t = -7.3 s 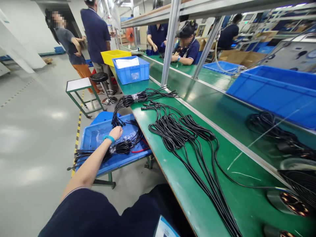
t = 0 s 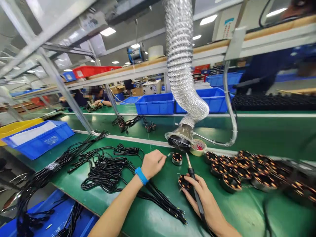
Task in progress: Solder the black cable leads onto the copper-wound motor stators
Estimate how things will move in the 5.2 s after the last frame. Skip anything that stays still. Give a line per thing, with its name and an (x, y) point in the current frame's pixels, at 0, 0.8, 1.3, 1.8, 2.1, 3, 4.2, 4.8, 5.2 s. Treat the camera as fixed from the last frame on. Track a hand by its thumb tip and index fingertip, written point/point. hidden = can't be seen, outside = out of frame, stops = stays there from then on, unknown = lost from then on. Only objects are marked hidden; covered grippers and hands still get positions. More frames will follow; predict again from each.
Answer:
black cable: hidden hidden hidden hidden hidden (115, 166) (119, 163) stops
thin silver solder wire: (147, 128) (152, 135) (151, 140) (159, 156) (156, 145) (157, 134) (158, 131) (156, 131) (155, 131)
left hand: (164, 158)/(163, 162) (165, 163)/(165, 165) (178, 183)/(173, 190) (180, 194)/(174, 193) (183, 185)/(182, 194) (155, 189)/(161, 189) (177, 187)/(176, 187) (176, 178)/(176, 181) (175, 177)/(175, 179)
right hand: (186, 188)/(183, 176) (184, 189)/(183, 177) (184, 190)/(183, 177) (183, 191)/(184, 178) (186, 189)/(185, 177) (184, 185)/(186, 174) (184, 185)/(186, 174) (182, 179)/(182, 173) (180, 180)/(183, 173)

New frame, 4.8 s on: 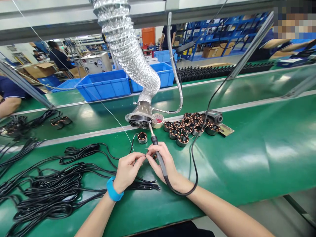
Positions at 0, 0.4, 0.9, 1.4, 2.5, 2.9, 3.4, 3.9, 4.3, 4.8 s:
soldering iron: (158, 151) (159, 152) (157, 154) (159, 153) (173, 154) (173, 155) (174, 155) (174, 155) (172, 155) (154, 152)
black cable: (59, 178) (62, 176) (66, 173) (66, 173) (67, 173) (67, 173) (68, 172) (67, 173) stops
left hand: (144, 157)/(145, 159) (144, 156)/(144, 158) (146, 161)/(146, 164) (144, 151)/(143, 155) (144, 148)/(143, 152) (144, 148)/(143, 152) (144, 148)/(143, 152) (144, 148)/(143, 152) (144, 148)/(143, 152) (145, 150)/(144, 154)
right hand: (150, 156)/(148, 151) (149, 157)/(149, 150) (149, 158)/(147, 154) (153, 152)/(149, 146) (165, 149)/(159, 151) (165, 149)/(158, 152) (166, 149)/(159, 151) (165, 149)/(159, 151) (164, 149)/(157, 150) (150, 151)/(145, 145)

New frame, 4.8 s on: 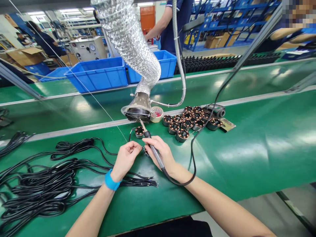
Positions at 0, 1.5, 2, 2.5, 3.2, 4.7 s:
soldering iron: (153, 148) (175, 158) (178, 156) (174, 155) (151, 152) (157, 152)
black cable: (51, 174) (54, 172) (54, 172) (54, 172) (53, 172) (56, 171)
right hand: (148, 147)/(143, 141) (165, 152)/(158, 157) (169, 149)/(160, 154) (165, 149)/(157, 151) (147, 152)/(140, 144) (151, 156)/(147, 147)

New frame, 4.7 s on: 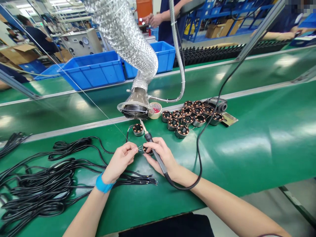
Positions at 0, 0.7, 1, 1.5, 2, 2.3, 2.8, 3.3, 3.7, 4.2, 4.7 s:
soldering iron: (155, 151) (158, 150) (159, 150) (179, 165) (176, 161) (179, 160) (173, 158) (153, 147) (153, 147) (152, 148) (151, 155)
black cable: (48, 174) (52, 174) (52, 173) (52, 173) (52, 173) (52, 173) (52, 173) (40, 179) (42, 179) (43, 181) (43, 185)
thin silver solder wire: (101, 110) (103, 110) (103, 110) (103, 110) (104, 110) (104, 110) (104, 111) (96, 108) (96, 112) (94, 113) (90, 114)
left hand: (139, 147)/(138, 152) (140, 149)/(139, 155) (141, 149)/(139, 156) (141, 147)/(140, 154) (142, 147)/(140, 154) (142, 147)/(140, 155) (142, 148)/(140, 155) (141, 147)/(138, 155) (138, 149)/(135, 154) (144, 149)/(143, 152) (145, 152)/(142, 158)
right hand: (149, 154)/(144, 145) (149, 152)/(148, 143) (151, 150)/(149, 143) (165, 157)/(159, 161) (163, 154)/(158, 160) (166, 152)/(161, 158) (162, 150)/(156, 150) (148, 153)/(144, 142) (150, 151)/(144, 143) (147, 151)/(142, 143) (146, 159)/(140, 150)

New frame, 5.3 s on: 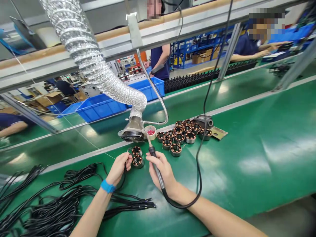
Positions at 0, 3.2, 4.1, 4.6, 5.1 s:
soldering iron: (156, 165) (149, 168) (152, 166) (173, 153) (172, 158)
copper-wound motor stator: (138, 162) (93, 135) stops
black cable: (62, 199) (59, 142) stops
thin silver solder wire: (91, 144) hidden (104, 138) (107, 140) (102, 143)
right hand: (153, 165)/(146, 158) (144, 169)/(139, 163) (149, 165)/(142, 161) (170, 153)/(165, 145) (170, 159)/(164, 152)

